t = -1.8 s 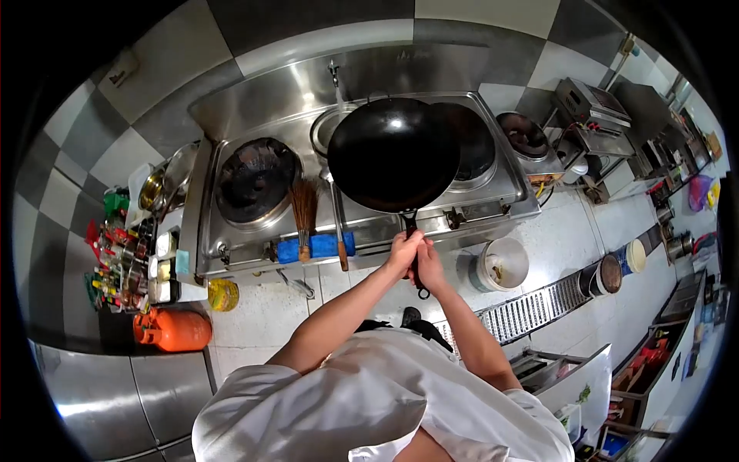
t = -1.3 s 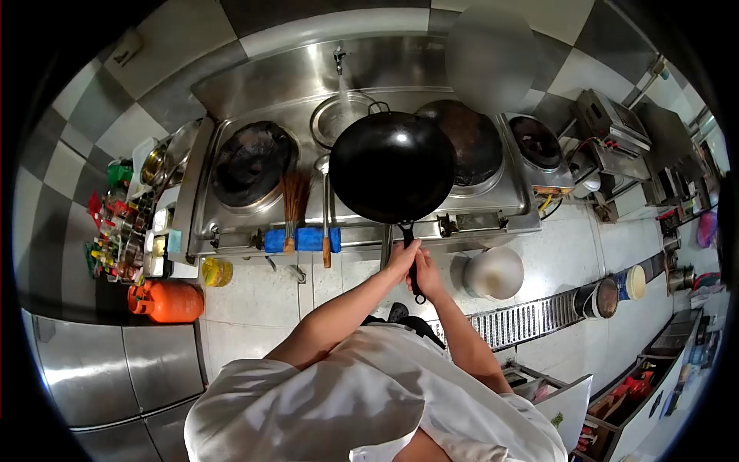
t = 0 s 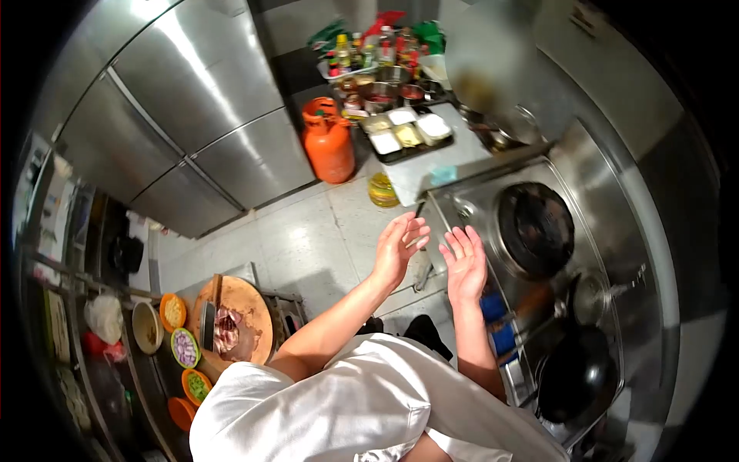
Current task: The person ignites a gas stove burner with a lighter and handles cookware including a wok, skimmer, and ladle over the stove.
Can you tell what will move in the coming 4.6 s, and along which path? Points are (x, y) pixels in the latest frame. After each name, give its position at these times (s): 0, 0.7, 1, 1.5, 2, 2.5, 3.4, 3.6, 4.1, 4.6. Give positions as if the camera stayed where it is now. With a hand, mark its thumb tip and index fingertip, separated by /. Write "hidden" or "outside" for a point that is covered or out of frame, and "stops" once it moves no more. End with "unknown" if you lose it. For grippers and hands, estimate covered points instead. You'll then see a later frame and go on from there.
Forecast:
red long-nozzle lighter: hidden hidden hidden hidden hidden hidden (153, 414) (201, 317) (373, 157) (328, 98)
left hand: (401, 219)/(414, 216) (238, 217)/(242, 208) (225, 327)/(221, 317) (262, 458)/(252, 446) outside outside (170, 430)/(165, 413) (213, 348)/(218, 335) (360, 185)/(376, 183) (311, 111)/(321, 109)
right hand: (482, 242)/(468, 226) (272, 160)/(259, 171) (222, 245)/(216, 260) (220, 400)/(224, 412) (184, 434)/(190, 443) outside (188, 434)/(175, 421) (233, 365)/(223, 353) (385, 186)/(374, 204) (333, 109)/(324, 114)

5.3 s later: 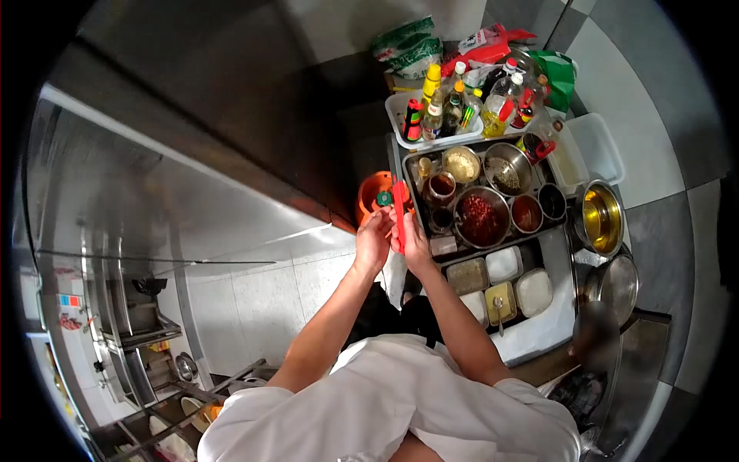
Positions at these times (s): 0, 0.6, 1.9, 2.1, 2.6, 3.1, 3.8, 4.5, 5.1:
red long-nozzle lighter: (398, 194) (406, 168) (423, 171) (426, 173) (428, 169) (427, 174) (513, 223) outside (540, 461)
left hand: (378, 214)/(389, 210) (389, 206)/(388, 193) (400, 205)/(381, 186) (405, 210)/(386, 187) (404, 210)/(382, 193) (404, 212)/(380, 193) (414, 265)/(414, 260) (513, 444)/(511, 442) (530, 445)/(529, 444)
right hand: (411, 215)/(393, 216) (415, 184)/(404, 195) (431, 192)/(417, 195) (433, 195)/(418, 198) (434, 192)/(421, 196) (432, 196)/(417, 199) (503, 262)/(487, 246) outside outside/(516, 461)

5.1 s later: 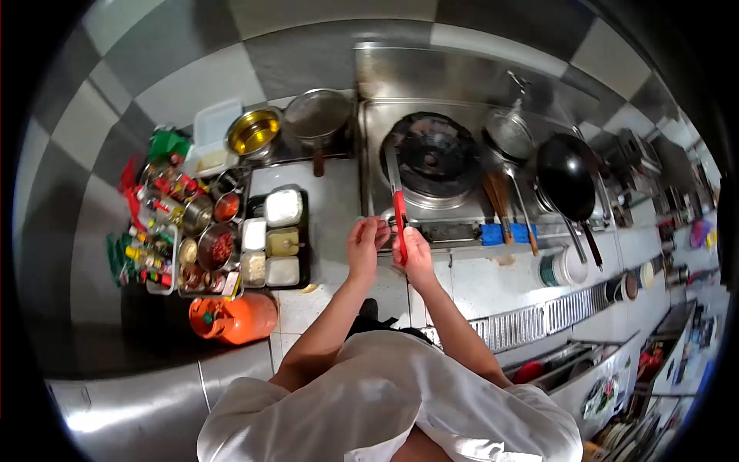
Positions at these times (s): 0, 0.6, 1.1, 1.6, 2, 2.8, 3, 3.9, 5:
red long-nozzle lighter: (398, 201) (481, 193) (467, 179) (461, 182) (460, 184) (459, 169) (456, 162) (460, 160) (546, 230)
left hand: (372, 219)/(379, 220) (455, 220)/(456, 221) (439, 250)/(440, 252) (433, 249)/(427, 243) (428, 249)/(431, 249) (423, 255)/(424, 257) (423, 256)/(417, 262) (427, 253)/(422, 255) (480, 249)/(473, 251)
right hand: (410, 229)/(395, 234) (490, 214)/(479, 219) (476, 191)/(470, 200) (471, 193)/(466, 202) (469, 194)/(464, 204) (468, 174)/(475, 177) (464, 168)/(472, 170) (466, 164)/(475, 168) (550, 249)/(538, 248)

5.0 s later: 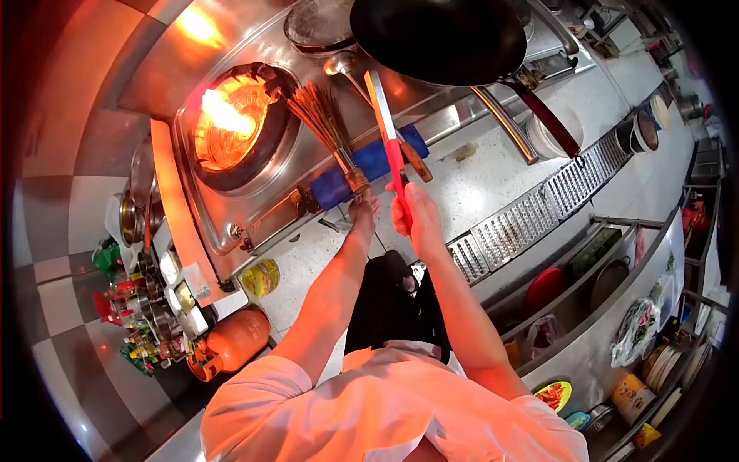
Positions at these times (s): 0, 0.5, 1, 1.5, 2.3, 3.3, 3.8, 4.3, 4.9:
red long-nozzle lighter: (391, 148) (396, 163) (404, 163) (383, 189) (413, 186) outside outside hidden hidden
left hand: (367, 189)/(365, 193) (379, 179)/(379, 182) (379, 180)/(385, 187) (364, 237)/(373, 239) (350, 236)/(364, 232) (566, 446)/(560, 448) outside outside outside
right hand: (412, 187)/(391, 190) (402, 197)/(395, 200) (413, 204)/(406, 208) (412, 232)/(398, 240) (445, 235)/(418, 242) outside/(537, 460) outside unknown

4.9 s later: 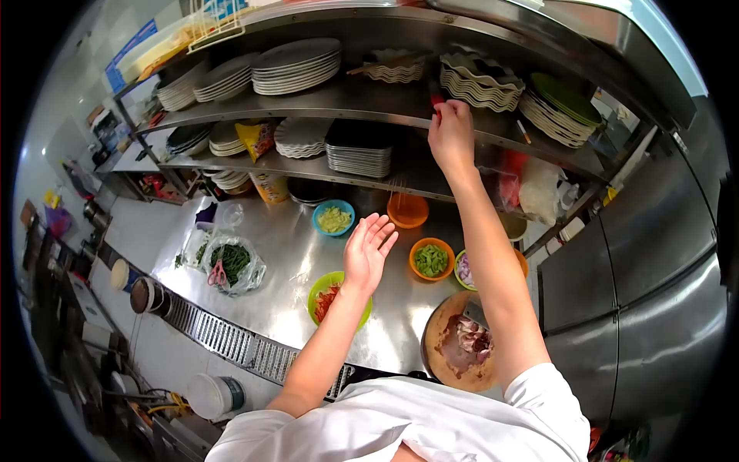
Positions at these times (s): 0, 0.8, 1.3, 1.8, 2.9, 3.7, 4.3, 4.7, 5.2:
left hand: (361, 221)/(377, 216) outside outside outside outside outside outside outside outside
right hand: (434, 117)/(440, 107) outside outside outside outside outside outside outside outside

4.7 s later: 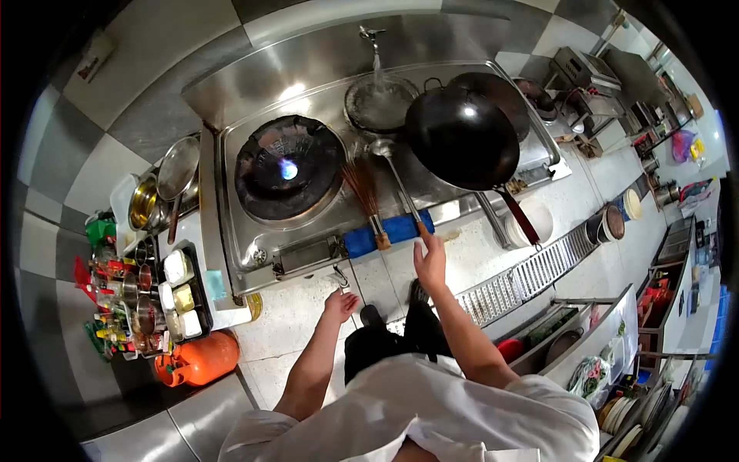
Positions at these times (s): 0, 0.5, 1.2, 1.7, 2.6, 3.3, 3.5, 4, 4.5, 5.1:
black wok with long handle: (462, 139) (462, 139) (462, 139) (462, 139) (461, 141) (464, 136) (444, 119) (327, 147) (281, 155) (278, 158)
steel ladle with wooden handle: (403, 191) (399, 187) (398, 184) (404, 182) (501, 144) (488, 142) (470, 127) (375, 153) (340, 161) (403, 126)
left hand: (338, 286)/(350, 293) (384, 238)/(392, 238) (371, 240)/(378, 239) (392, 222)/(397, 224) (508, 203)/(513, 208) (524, 207)/(523, 211) (520, 198)/(519, 205) (405, 214)/(403, 218) (322, 215)/(320, 220) (313, 221)/(311, 226)
right hand: (420, 243)/(424, 238) (423, 232)/(422, 229) (411, 224)/(409, 223) (426, 215)/(428, 220) (537, 193)/(529, 200) (545, 184)/(537, 193) (537, 173)/(527, 180) (434, 189)/(426, 195) (369, 184)/(364, 194) (415, 146)/(413, 153)

